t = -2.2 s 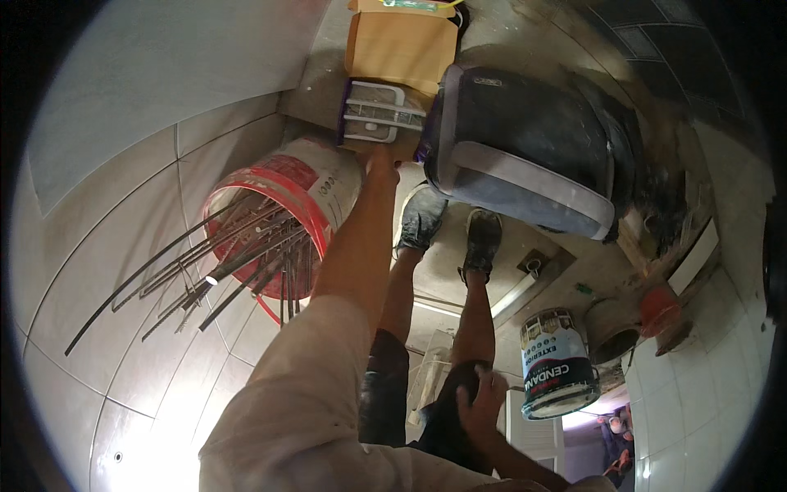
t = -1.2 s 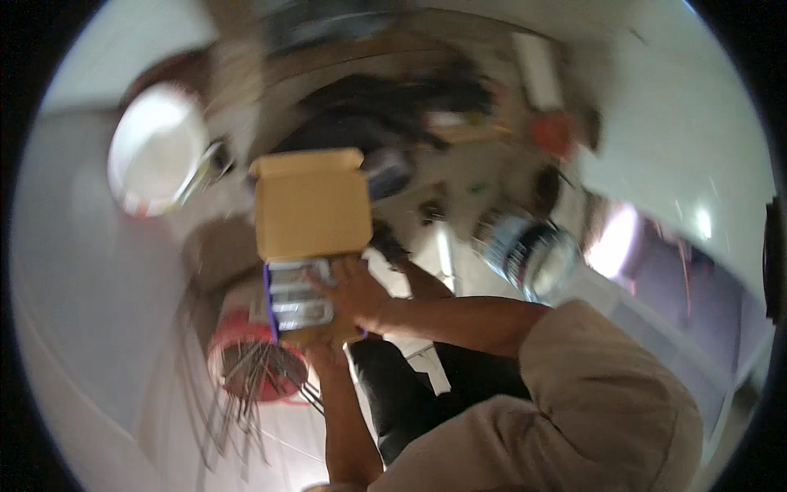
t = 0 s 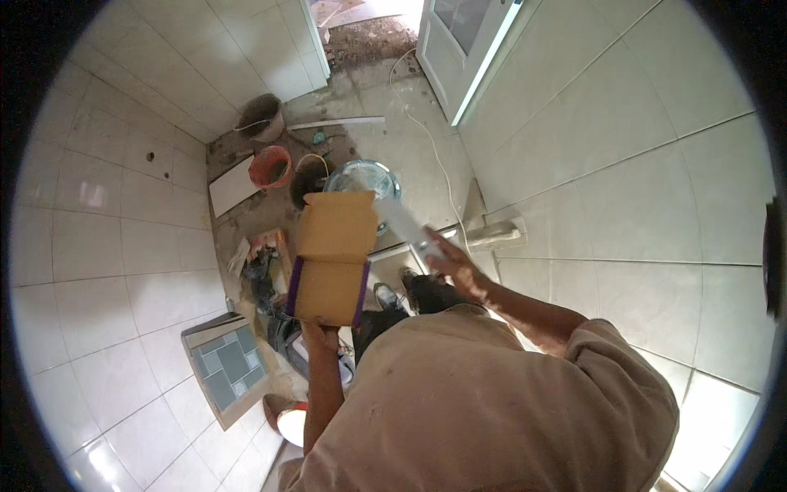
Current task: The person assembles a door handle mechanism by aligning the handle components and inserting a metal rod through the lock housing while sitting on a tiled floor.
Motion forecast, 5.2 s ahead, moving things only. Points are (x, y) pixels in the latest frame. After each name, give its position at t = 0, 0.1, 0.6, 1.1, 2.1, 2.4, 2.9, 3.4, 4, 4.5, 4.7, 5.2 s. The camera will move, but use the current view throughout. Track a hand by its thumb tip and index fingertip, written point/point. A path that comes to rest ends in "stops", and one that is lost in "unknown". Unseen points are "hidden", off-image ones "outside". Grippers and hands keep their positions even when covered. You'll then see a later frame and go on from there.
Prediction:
cardboard box with purple sides: (332, 258) (318, 251) (297, 195) (282, 177) (326, 124) (303, 161) (350, 181) hidden hidden hidden hidden hidden
silver door handle plate with screw posts: (403, 226) (451, 220) (528, 215) (493, 105) (463, 82) (464, 83) (460, 70) (449, 82) (471, 76) (431, 56) (428, 54) (442, 78)
silver door handle plate with brass spindle: (409, 220) (457, 216) (538, 213) (499, 101) (468, 78) (467, 78) (462, 66) (455, 81) (494, 84) (456, 61) (451, 60) (462, 84)
clear plastic wrap: (406, 223) (454, 217) (532, 213) (496, 103) (465, 80) (465, 81) (460, 68) (451, 81) (482, 80) (444, 58) (439, 57) (454, 79)
left hand: (313, 305)/(313, 295) (300, 298)/(300, 289) (286, 242)/(282, 235) (283, 201)/(278, 204) (286, 125)/(280, 123) (261, 151)/(263, 147) (338, 185)/(347, 173) (337, 82)/(340, 75) (474, 74)/(484, 82) (431, 43)/(452, 51) (428, 37)/(452, 48) (447, 70)/(455, 75)
right hand: (427, 259)/(426, 228) (459, 245)/(464, 225) (529, 226)/(524, 228) (501, 110)/(501, 116) (468, 81)/(469, 90) (469, 79)/(473, 87) (466, 70)/(473, 74) (462, 95)/(469, 96) (470, 104)/(495, 93) (486, 182)/(491, 183) (457, 184)/(457, 185) (460, 96)/(464, 99)

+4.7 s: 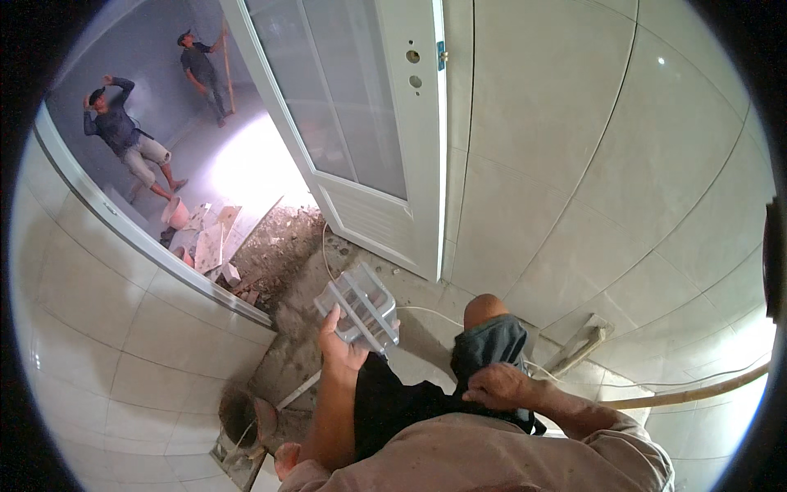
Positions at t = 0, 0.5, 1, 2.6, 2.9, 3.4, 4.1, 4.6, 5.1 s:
silver door handle plate with screw posts: (349, 315) (377, 313) (375, 313) (375, 319) (384, 321) (402, 324) (413, 330) (415, 322) hidden
silver door handle plate with brass spindle: (371, 303) (396, 303) (394, 301) (397, 315) (409, 317) (424, 318) (430, 319) (429, 314) hidden
clear plastic wrap: (360, 309) (385, 305) (384, 306) (385, 316) (396, 317) (411, 317) (420, 324) (422, 318) hidden
left hand: (335, 301)/(360, 286) (373, 305)/(382, 298) (369, 301)/(375, 296) (357, 301)/(378, 293) (377, 306)/(391, 302) (392, 310)/(392, 308) (396, 323)/(390, 318) (409, 327)/(404, 324) (405, 330)/(394, 326)
right hand: (474, 396)/(473, 393) (406, 320)/(408, 310) (419, 305)/(408, 308) (409, 318)/(408, 312) (412, 310)/(413, 309) (428, 300)/(424, 305) (428, 306)/(429, 311) (428, 316)/(435, 319) (428, 310)/(431, 311)

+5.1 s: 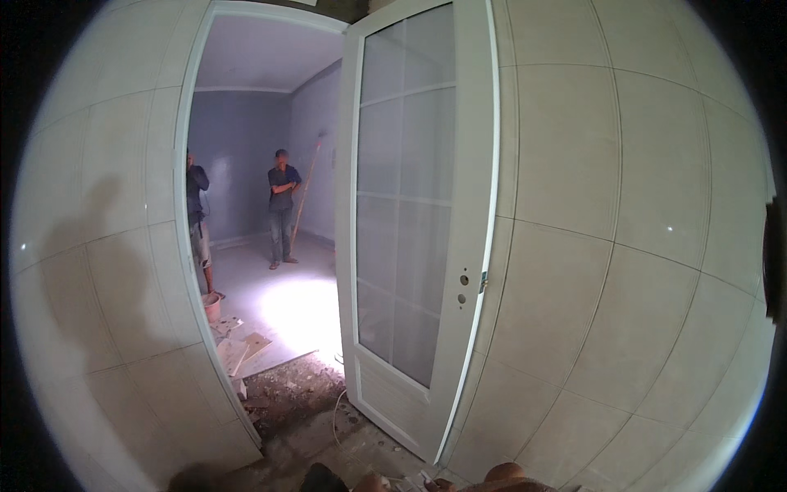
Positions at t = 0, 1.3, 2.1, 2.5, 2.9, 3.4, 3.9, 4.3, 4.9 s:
silver door handle plate with brass spindle: hidden outside outside (428, 487) outside outside outside outside outside
clear plastic wrap: hidden outside outside (416, 490) outside outside outside outside outside
left hand: (398, 491)/(388, 487) (385, 488)/(377, 488) (382, 482)/(375, 470) (358, 462)/(364, 466) (390, 475)/(406, 480) (424, 491)/outside outside outside (380, 491)/(394, 490)
right hand: (422, 481)/(425, 483) (420, 480)/(423, 487) (420, 481)/(425, 483) (430, 476)/(427, 488) (428, 480)/(434, 477) outside outside outside outside

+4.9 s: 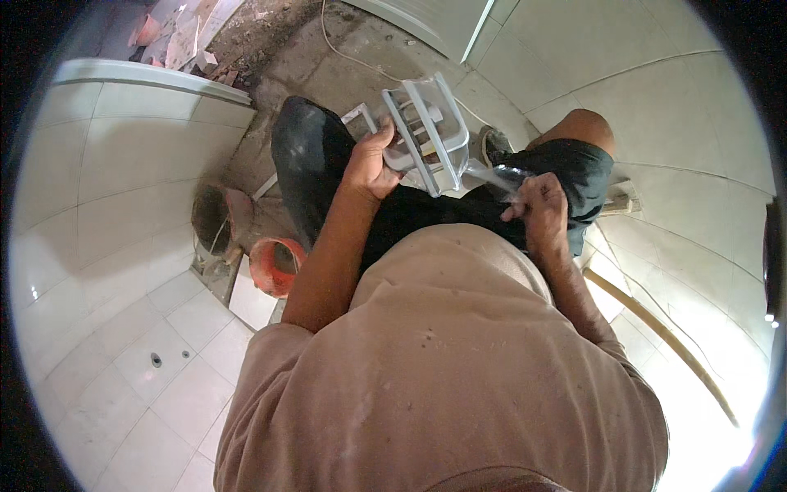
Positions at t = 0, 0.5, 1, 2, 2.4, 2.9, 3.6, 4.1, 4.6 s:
silver door handle plate with screw posts: (403, 144) (403, 140) (417, 165) (417, 180) (418, 182) (415, 185) (439, 180) (514, 80) (481, 100)
silver door handle plate with brass spindle: (435, 130) (439, 138) (446, 168) (447, 182) (446, 185) (448, 188) (461, 203) (500, 101) (447, 119)
clear plastic wrap: (482, 173) (439, 144) (444, 167) (452, 193) (456, 188) (462, 203) (470, 216) (474, 167) hidden
left hand: (386, 117)/(407, 111) (384, 99)/(405, 104) (415, 126)/(410, 126) (418, 153)/(412, 153) (417, 155)/(414, 157) (415, 143)/(419, 159) (432, 179)/(438, 177) (462, 154)/(429, 113) (460, 101)/(460, 90)
right hand: (518, 180)/(519, 189) (454, 109)/(452, 109) (467, 129)/(470, 116) (468, 153)/(470, 147) (472, 145)/(470, 149) (469, 134)/(465, 126) (466, 144)/(467, 150) (555, 89)/(535, 96) (560, 128)/(503, 117)

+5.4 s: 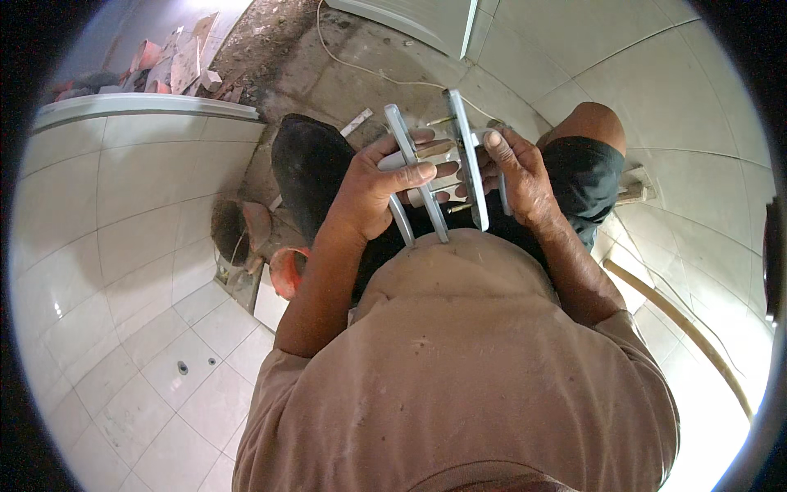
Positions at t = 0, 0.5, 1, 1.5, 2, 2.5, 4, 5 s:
silver door handle plate with screw posts: (469, 159) (484, 144) (486, 141) (467, 136) (474, 142) (473, 147) (453, 160) (446, 162)
silver door handle plate with brass spindle: (413, 173) (407, 165) (400, 169) (378, 168) (383, 169) (381, 177) (407, 167) (416, 170)
left hand: (431, 168)/(433, 139) (412, 149)/(425, 125) (397, 144)/(417, 133) (367, 138)/(385, 133) (351, 129)/(400, 130) (347, 132)/(405, 129) (399, 132)/(415, 136) (403, 128)/(423, 137)
right hand: (491, 134)/(475, 150) (511, 121)/(481, 133) (511, 119)/(472, 127) (496, 122)/(474, 125) (502, 122)/(471, 127) (500, 123)/(470, 136) (477, 133)/(455, 143) (457, 134)/(444, 147)

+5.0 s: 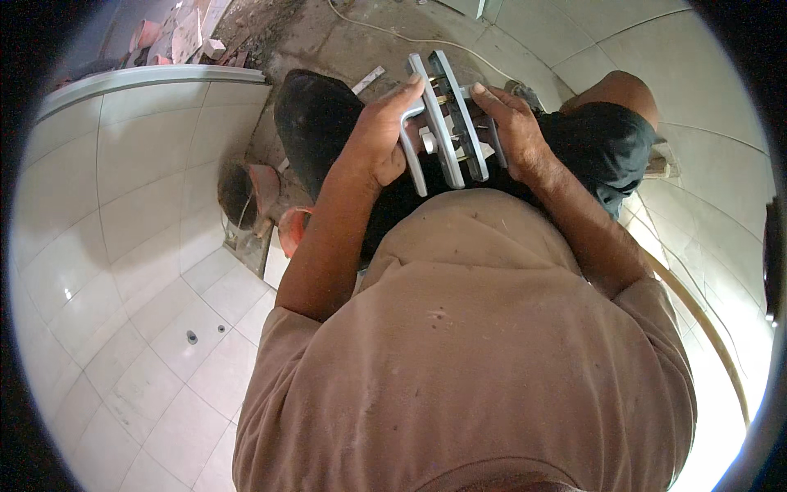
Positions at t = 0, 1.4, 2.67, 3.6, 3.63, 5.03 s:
silver door handle plate with screw posts: (464, 117) (444, 113) (466, 125) (474, 97) (476, 97) (498, 99)
silver door handle plate with brass spindle: (432, 123) (432, 121) (455, 154) (465, 127) stops
left hand: (417, 78)/(439, 89) (407, 71)/(419, 74) (438, 88)/(442, 92) (444, 71)/(448, 83) (445, 70)/(450, 81) (450, 68)/(468, 63)
right hand: (476, 87)/(462, 102) (480, 144)/(461, 123) (465, 138)/(465, 124) (483, 92)/(477, 93) (484, 92)/(477, 94) (530, 71)/(481, 81)

